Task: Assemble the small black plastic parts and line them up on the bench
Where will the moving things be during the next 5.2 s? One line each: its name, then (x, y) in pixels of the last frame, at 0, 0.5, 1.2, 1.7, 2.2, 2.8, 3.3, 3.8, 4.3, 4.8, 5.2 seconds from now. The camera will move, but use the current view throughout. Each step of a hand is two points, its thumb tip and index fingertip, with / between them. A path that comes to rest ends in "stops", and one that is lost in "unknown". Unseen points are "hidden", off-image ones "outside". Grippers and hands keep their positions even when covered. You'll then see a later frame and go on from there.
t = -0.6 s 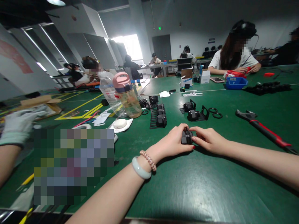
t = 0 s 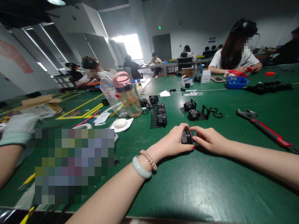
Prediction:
right hand: (193, 140)/(188, 132) (193, 140)/(188, 133) (197, 145)/(189, 133) (195, 145)/(190, 134) (194, 144)/(189, 133) (193, 142)/(188, 132) (194, 142)/(188, 132) (196, 146)/(189, 134) stops

